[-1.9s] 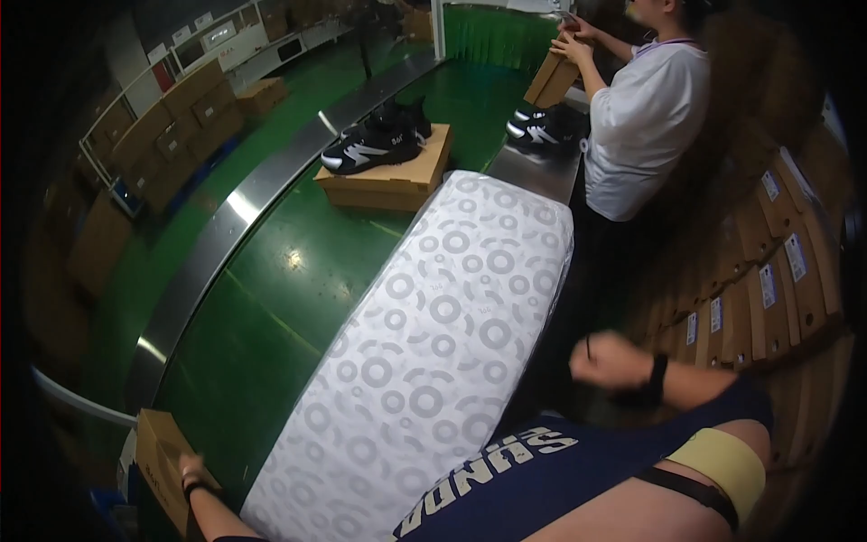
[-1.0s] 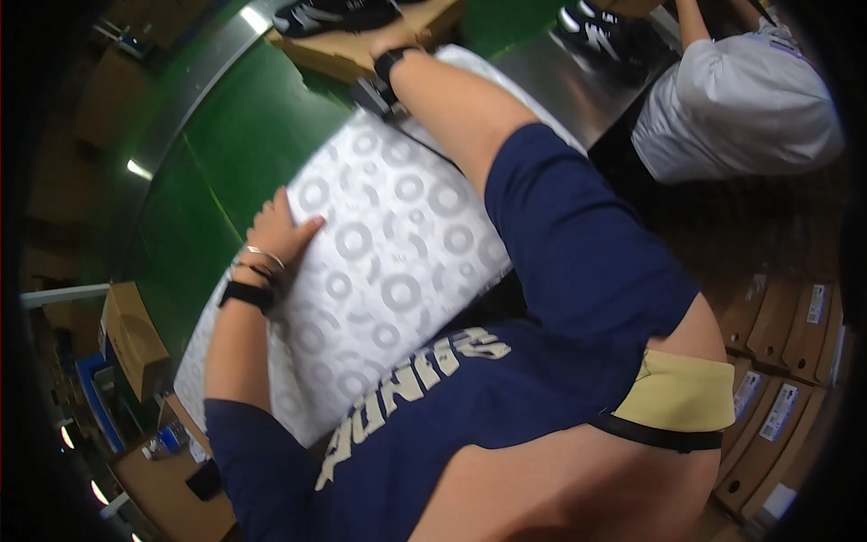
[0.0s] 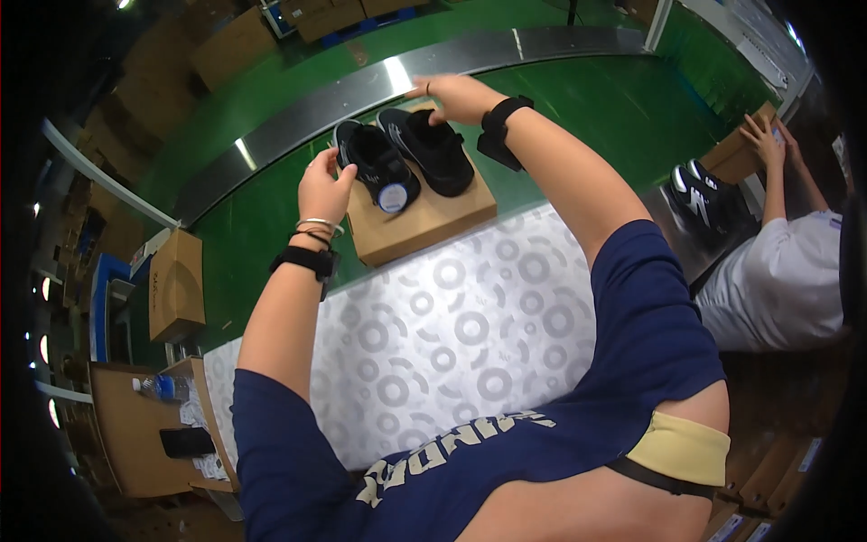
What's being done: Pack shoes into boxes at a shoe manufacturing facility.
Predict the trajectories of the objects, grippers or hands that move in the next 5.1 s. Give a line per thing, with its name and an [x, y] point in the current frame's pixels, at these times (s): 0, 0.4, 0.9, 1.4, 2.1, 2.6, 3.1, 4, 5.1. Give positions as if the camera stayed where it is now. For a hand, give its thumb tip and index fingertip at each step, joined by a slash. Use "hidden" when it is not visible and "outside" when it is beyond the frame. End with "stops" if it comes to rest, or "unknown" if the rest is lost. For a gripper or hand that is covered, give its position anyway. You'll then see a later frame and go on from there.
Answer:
black and white sneaker: [375, 163] [385, 181] [368, 174] [314, 340] [400, 318] [392, 381] hidden hidden hidden
patterned white wrapping paper sheet: [433, 339] [433, 339] [433, 339] [433, 339] [380, 336] [318, 280] [441, 322] [476, 306] [422, 359]
left hand: [353, 165]/[336, 151] [365, 129]/[355, 137] [370, 238]/[361, 215] [291, 383]/[270, 346] [269, 427]/[245, 423] [375, 434]/[353, 380] [406, 376]/[407, 332] [390, 357]/[392, 312] [322, 308]/[308, 277]
right hand: [428, 112]/[412, 91] [411, 118]/[409, 118] [368, 182]/[340, 161] [265, 327]/[247, 284] [357, 294]/[358, 274] [281, 318]/[280, 300] [434, 170]/[473, 123] [622, 300]/[633, 284] [522, 235]/[529, 207]

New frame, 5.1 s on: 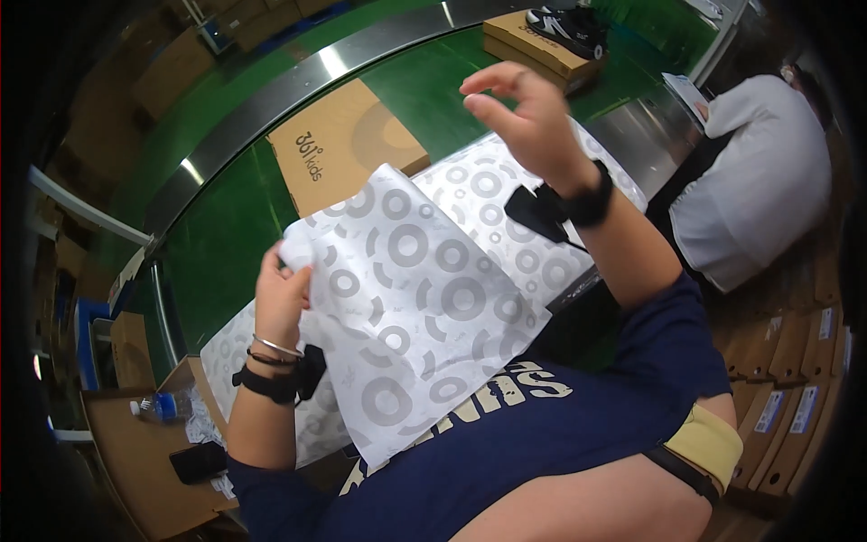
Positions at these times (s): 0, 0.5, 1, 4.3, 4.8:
brown 361 kids shoe box: [345, 152] [338, 139] [357, 141] [310, 174] [309, 185]
brown 361 kids shoe box: [539, 51] [539, 51] [539, 51] [539, 51] [511, 52]
patterned white wrapping paper sheet: [413, 305] [397, 288] [397, 288] hidden hidden
left hand: [305, 258]/[287, 239] [242, 174]/[273, 177] [302, 196]/[310, 206] [264, 201]/[259, 218] [329, 238]/[301, 202]
right hand: [469, 115]/[470, 97] [396, 146]/[385, 113] [443, 113]/[446, 122] [397, 189]/[375, 157] [529, 70]/[565, 80]

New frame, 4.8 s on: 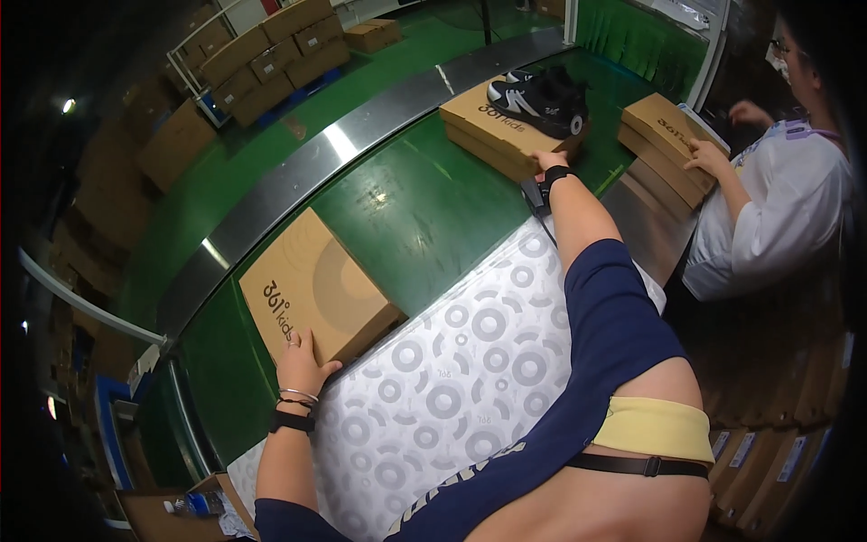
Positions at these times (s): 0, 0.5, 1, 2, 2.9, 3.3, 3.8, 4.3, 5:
brown 361 kids shoe box: [318, 291] [268, 276] [242, 309] stops
brown 361 kids shoe box: [508, 131] [373, 244] [371, 254] [318, 306] stops
black and white sneaker: [534, 106] [534, 106] [534, 106] [359, 257] [345, 267] [254, 378] [381, 429] [353, 471] hidden
black and white sneaker: [545, 84] [545, 84] [432, 209] [396, 232] [378, 243] [345, 270] stops
patterned white wrapping paper sheet: [447, 373] [447, 373] [447, 373] [447, 373] [447, 373] [447, 373] [393, 413] [370, 435] [451, 392]
left hand: [336, 365]/[305, 330] [319, 278]/[301, 263] [318, 270]/[306, 281] [348, 223]/[338, 209] [324, 231]/[320, 228] [332, 435]/[261, 402] [308, 524]/[284, 526] [263, 512]/[252, 500] [430, 422]/[437, 374]
right hand: [529, 149]/[569, 152] [383, 270]/[379, 234] [442, 228]/[460, 216] [374, 193]/[375, 190] [360, 209]/[357, 201] [272, 379]/[237, 320] [357, 393]/[353, 373] [308, 433]/[298, 398] [449, 329]/[432, 274]

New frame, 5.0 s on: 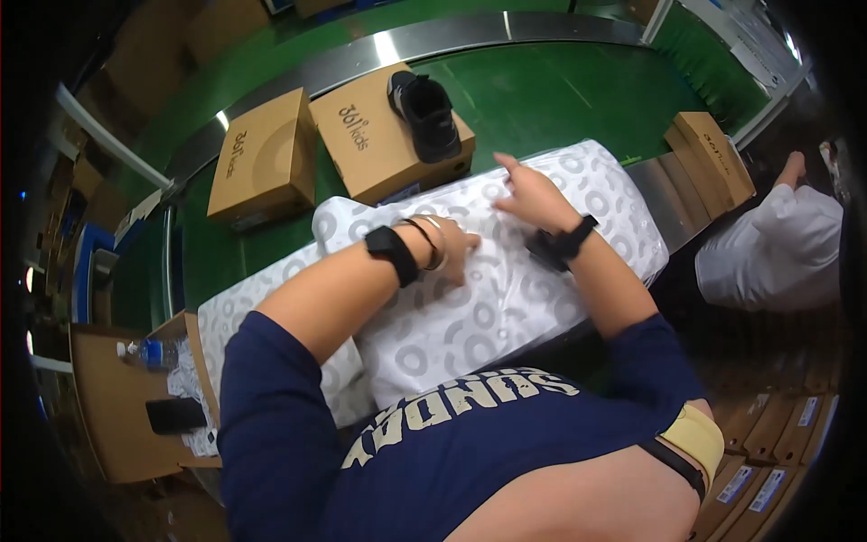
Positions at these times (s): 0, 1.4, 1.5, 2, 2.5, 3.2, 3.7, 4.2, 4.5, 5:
brown 361 kids shoe box: [386, 138] [386, 138] [386, 138] [386, 138] [386, 138] [448, 108] [461, 92] stops
patterned white wrapping paper sheet: [454, 291] [441, 284] [438, 286] [437, 285] [425, 279] [425, 279] [434, 262] [373, 125] [386, 130] [386, 130]
right hand: [499, 204]/[501, 152] [631, 247]/[634, 235] [632, 246]/[634, 235] [558, 258]/[549, 244] [465, 137]/[467, 98] [506, 128]/[496, 146] [496, 297]/[490, 246] [410, 138]/[424, 124] [430, 206]/[417, 175] [475, 233]/[471, 192]

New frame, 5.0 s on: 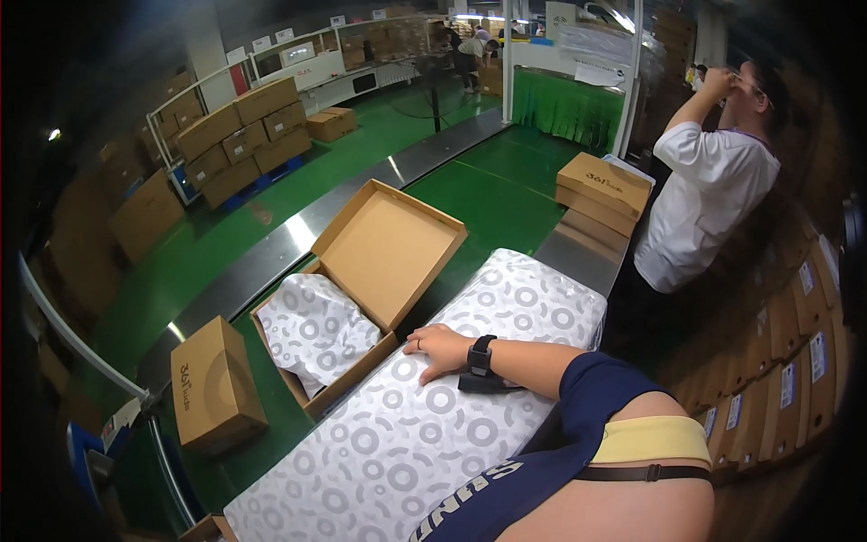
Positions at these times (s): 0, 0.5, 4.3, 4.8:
right hand: [426, 384]/[407, 352] [424, 368]/[412, 343] [585, 102]/[571, 70] [655, 211]/[649, 156]

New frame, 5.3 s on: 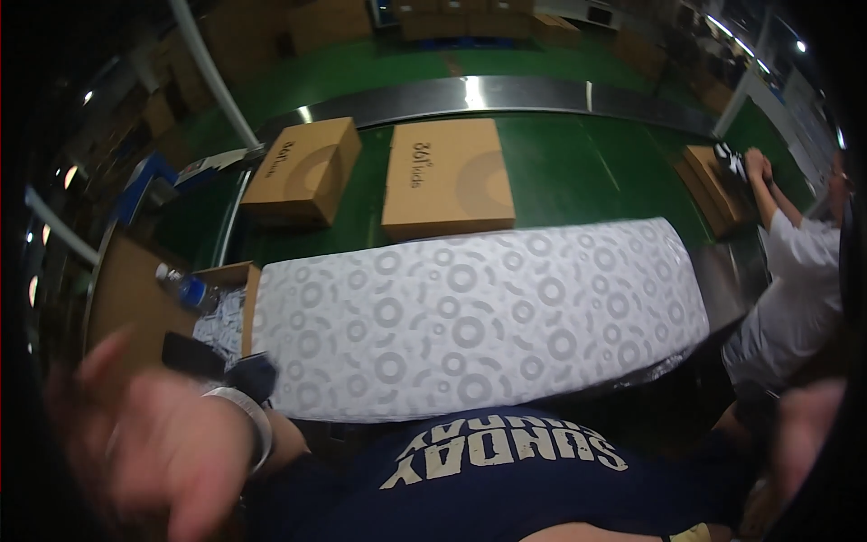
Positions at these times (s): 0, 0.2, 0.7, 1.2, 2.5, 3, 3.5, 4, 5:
small white device with black screen: hidden [220, 389] [220, 389] [220, 389] [242, 350] [209, 368] hidden hidden hidden
left hand: [183, 420]/[156, 317] [341, 370]/[316, 330] [331, 412]/[310, 390] [346, 485]/[348, 469] [244, 342]/[241, 335] [206, 365]/[204, 342] [255, 421]/[249, 389] [246, 382]/[247, 381] [221, 322]/[215, 306]
right hand: [770, 347]/[808, 293] [630, 343]/[660, 298] [613, 354]/[630, 331] [622, 351]/[634, 328] [617, 363]/[631, 338] stops

